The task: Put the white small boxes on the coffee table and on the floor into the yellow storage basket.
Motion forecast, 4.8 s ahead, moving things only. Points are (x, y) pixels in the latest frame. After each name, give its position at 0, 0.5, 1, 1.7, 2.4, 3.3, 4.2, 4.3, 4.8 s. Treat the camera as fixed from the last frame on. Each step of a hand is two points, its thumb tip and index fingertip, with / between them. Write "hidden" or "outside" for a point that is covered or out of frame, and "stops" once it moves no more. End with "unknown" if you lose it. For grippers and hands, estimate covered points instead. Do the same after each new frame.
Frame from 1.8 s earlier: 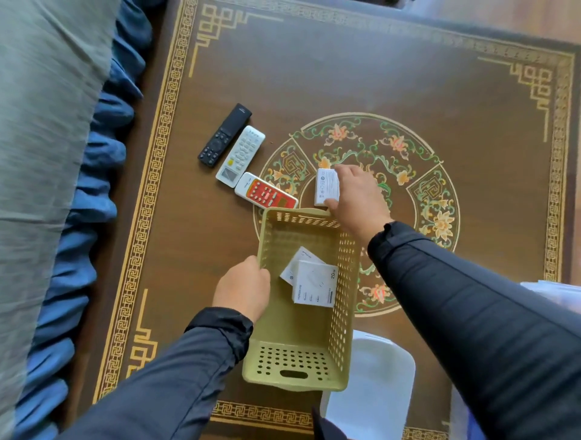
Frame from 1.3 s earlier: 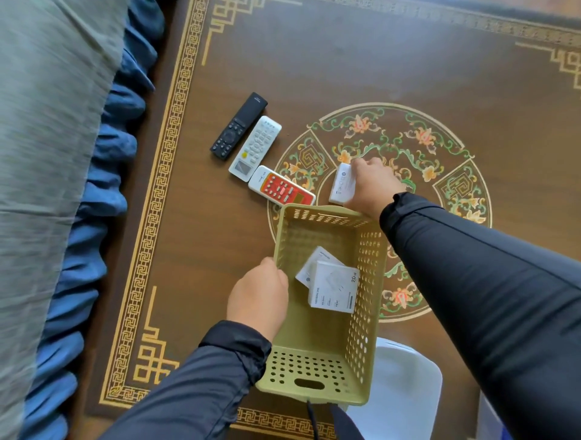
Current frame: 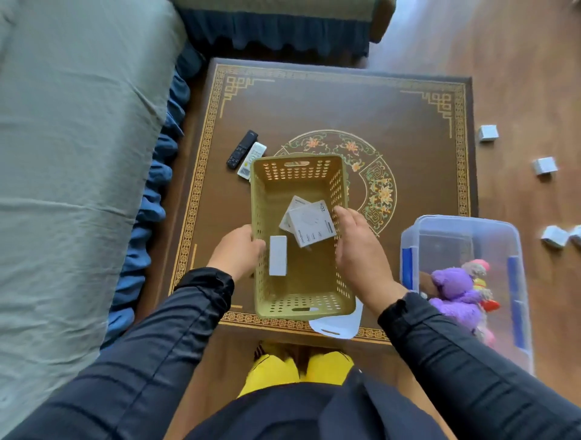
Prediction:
yellow storage basket: (301, 236) (349, 293) outside outside outside outside outside outside (555, 207)
small white box: (278, 255) (310, 298) outside outside outside outside outside outside (548, 219)
small white box: (311, 223) (368, 285) outside outside outside outside outside outside (558, 199)
small white box: (292, 213) (349, 263) outside outside outside outside outside outside (544, 196)
left hand: (259, 239)/(262, 241) (305, 266)/(309, 269) (476, 430)/outside outside outside outside outside outside (535, 213)/(533, 216)
right hand: (347, 237)/(340, 205) (407, 324)/(429, 278) outside outside outside outside outside outside (576, 196)/(577, 191)

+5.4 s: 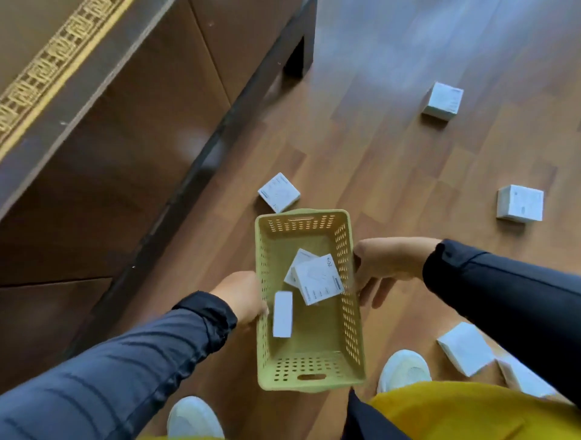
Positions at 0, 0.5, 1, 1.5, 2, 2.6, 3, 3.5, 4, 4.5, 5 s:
yellow storage basket: (308, 299) (292, 296) (280, 289) (273, 290) (273, 295) (311, 265) (345, 264) (399, 304) (404, 305) (425, 309) (429, 306)
small white box: (282, 314) (270, 310) (257, 300) (252, 304) (251, 306) (288, 273) (321, 271) (369, 302) (378, 305) (397, 307) (399, 304)
small white box: (279, 192) (279, 192) (279, 192) (266, 194) (271, 205) (357, 170) (375, 237) (423, 312) (427, 312) (447, 316) (450, 313)
small white box: (466, 348) (466, 348) (466, 348) (466, 348) (466, 348) (466, 348) (466, 348) (466, 348) (461, 341) (451, 336) (492, 331)
small white box: (319, 279) (300, 276) (290, 270) (284, 271) (283, 275) (324, 249) (351, 254) (414, 285) (424, 287) (446, 292) (448, 288)
small white box: (298, 267) (281, 266) (273, 256) (265, 260) (266, 260) (309, 235) (342, 240) (402, 278) (411, 282) (432, 286) (434, 282)
left hand: (264, 308)/(263, 309) (257, 309)/(250, 310) (240, 296)/(237, 304) (234, 298)/(231, 305) (232, 298)/(240, 301) (269, 261)/(274, 271) (304, 254)/(309, 264) (359, 277)/(354, 286) (369, 282)/(361, 290) (389, 288)/(393, 291) (390, 283)/(389, 289)
right hand: (357, 290)/(346, 290) (342, 276)/(333, 281) (314, 205)/(312, 203) (286, 211)/(267, 180) (284, 215)/(262, 195) (350, 190)/(372, 157) (367, 257)/(389, 221) (424, 341)/(435, 314) (464, 360)/(488, 338) (466, 356)/(487, 322) (490, 347)/(552, 334)

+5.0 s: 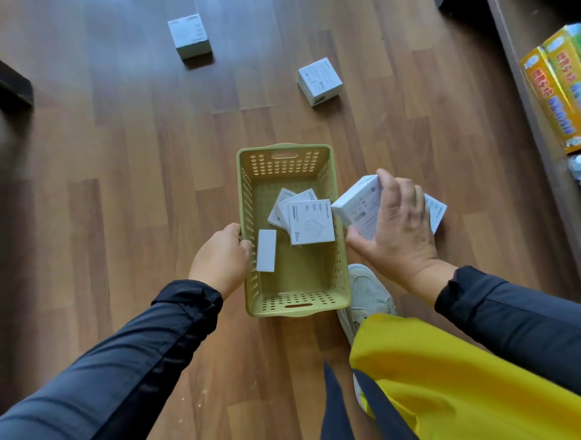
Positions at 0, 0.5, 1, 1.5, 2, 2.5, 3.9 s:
yellow storage basket: (292, 230) (294, 231) (315, 212) (317, 186) (313, 171) (315, 164) (354, 174)
small white box: (266, 250) (266, 252) (286, 230) (292, 201) (293, 185) (290, 173) (328, 179)
small white box: (310, 221) (312, 225) (337, 207) (340, 174) (332, 153) (335, 147) (378, 161)
small white box: (361, 206) (299, 265) (312, 249) (317, 223) (320, 207) (314, 201) (346, 210)
small white box: (434, 213) (434, 213) (434, 213) (434, 213) (434, 213) (434, 213) (441, 142)
small white box: (294, 201) (297, 204) (322, 187) (326, 155) (320, 141) (328, 133) (371, 144)
small white box: (279, 206) (281, 210) (303, 193) (309, 161) (303, 142) (309, 134) (351, 143)
left hand: (241, 239)/(247, 245) (247, 242)/(251, 248) (267, 215)/(271, 220) (272, 186)/(272, 193) (262, 152)/(258, 164) (271, 140)/(269, 157) (316, 150)/(315, 153)
right hand: (351, 225)/(384, 173) (337, 248)/(347, 223) (386, 230)/(393, 208) (387, 197)/(388, 173) (353, 144)/(344, 134) (377, 150)/(370, 141) (428, 143)/(460, 126)

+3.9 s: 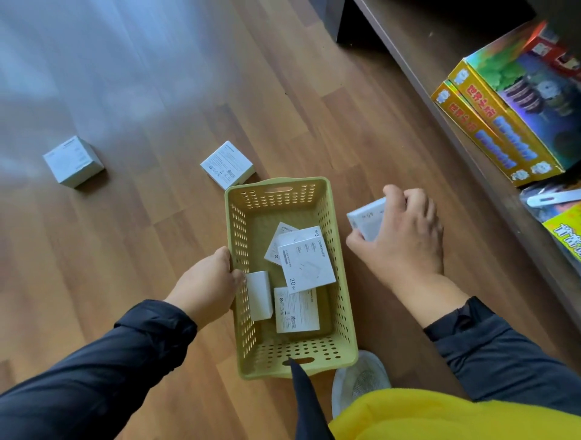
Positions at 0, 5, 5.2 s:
yellow storage basket: (289, 278) (61, 256) (64, 254)
small white box: (260, 295) (42, 291) (43, 290)
small white box: (307, 265) (65, 252) (71, 251)
small white box: (297, 310) (83, 274) (85, 274)
small white box: (371, 220) outside outside
small white box: (74, 161) (8, 219) outside
small white box: (276, 241) (31, 251) (35, 251)
left hand: (237, 266)/(238, 269) outside outside
right hand: (356, 231)/(386, 199) (12, 238)/outside outside

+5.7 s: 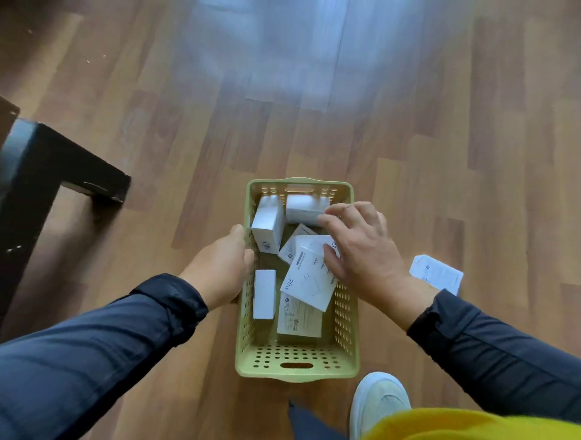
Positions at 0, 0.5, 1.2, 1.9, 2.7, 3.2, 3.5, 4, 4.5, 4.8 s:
yellow storage basket: (299, 279) (352, 292) (355, 290) (328, 273) (300, 262) (138, 287) hidden hidden hidden hidden
small white box: (264, 294) (318, 300) (319, 299) (296, 283) (263, 276) outside hidden hidden hidden hidden
small white box: (310, 279) (367, 293) (368, 293) (327, 276) (302, 284) (147, 400) hidden hidden hidden hidden
small white box: (300, 318) (352, 328) (353, 328) (335, 322) (310, 314) outside hidden hidden hidden hidden
small white box: (268, 224) (332, 242) (334, 241) (299, 233) (271, 217) (47, 136) hidden hidden hidden hidden
small white box: (436, 276) (439, 265) (443, 251) (317, 325) (276, 329) hidden hidden hidden hidden hidden
small white box: (307, 210) (373, 223) (376, 224) (335, 209) (311, 193) (193, 24) hidden hidden hidden hidden
small white box: (313, 244) (378, 261) (379, 261) (343, 241) (316, 240) (213, 208) hidden hidden hidden hidden
small white box: (294, 243) (353, 251) (355, 251) (319, 239) (291, 225) (128, 149) hidden hidden hidden hidden
left hand: (239, 244)/(240, 251) (311, 252)/(304, 258) (315, 251)/(304, 266) (283, 244)/(280, 257) (245, 239)/(243, 253) outside unknown
right hand: (329, 245)/(326, 222) (425, 267)/(420, 249) (421, 268)/(458, 231) (313, 303)/(327, 251) (336, 239)/(329, 215) (297, 264)/(310, 112) unknown

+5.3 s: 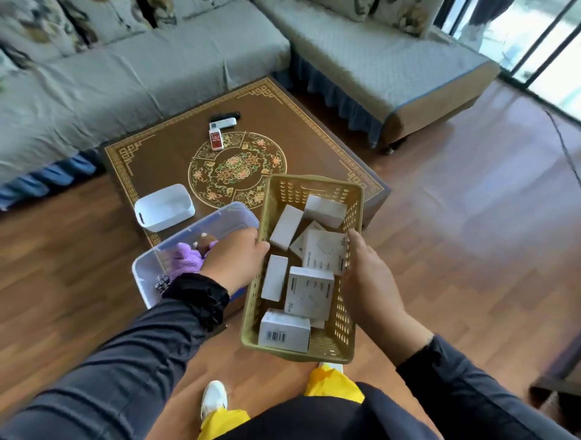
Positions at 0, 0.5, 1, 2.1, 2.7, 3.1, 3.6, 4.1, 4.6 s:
yellow storage basket: (305, 268) (130, 332) (81, 321) (23, 239) (85, 184) (106, 183) (134, 202) (150, 205) (153, 198)
small white box: (274, 278) (92, 342) (42, 336) outside (63, 183) (89, 177) (120, 197) (138, 200) (140, 189)
small white box: (309, 293) (128, 360) (81, 349) (12, 259) (74, 201) (92, 194) (122, 211) (137, 213) (140, 202)
small white box: (318, 323) (127, 396) (82, 385) outside (63, 218) (77, 206) (98, 208) (116, 210) (131, 212)
small white box: (286, 227) (116, 285) (63, 278) (25, 205) (91, 156) (119, 160) (149, 185) (164, 192) (166, 181)
small white box: (284, 331) (88, 406) (43, 397) outside (42, 214) (64, 199) (97, 214) (114, 212) (118, 201)
small white box: (324, 210) (156, 270) (104, 260) (55, 200) (117, 155) (139, 164) (166, 190) (182, 197) (181, 187)
small white box: (325, 251) (152, 313) (104, 301) (43, 231) (102, 181) (120, 182) (147, 205) (162, 210) (164, 199)
small white box: (305, 237) (132, 298) (82, 290) (34, 217) (97, 167) (120, 170) (150, 194) (170, 201) (167, 189)
left hand: (262, 240)/(259, 253) (87, 306)/(89, 315) (36, 298)/(46, 300) outside/(8, 218) (67, 163)/(76, 166) (100, 163)/(111, 165) (130, 190)/(140, 192) (143, 193)/(151, 198) (147, 179)/(152, 185)
right hand: (347, 266)/(351, 224) (176, 329)/(187, 283) (123, 316)/(136, 270) (53, 252)/(73, 224) (104, 202)/(123, 179) (107, 198)/(127, 187) (127, 215)/(143, 211) (136, 213)/(158, 213) (145, 210)/(156, 207)

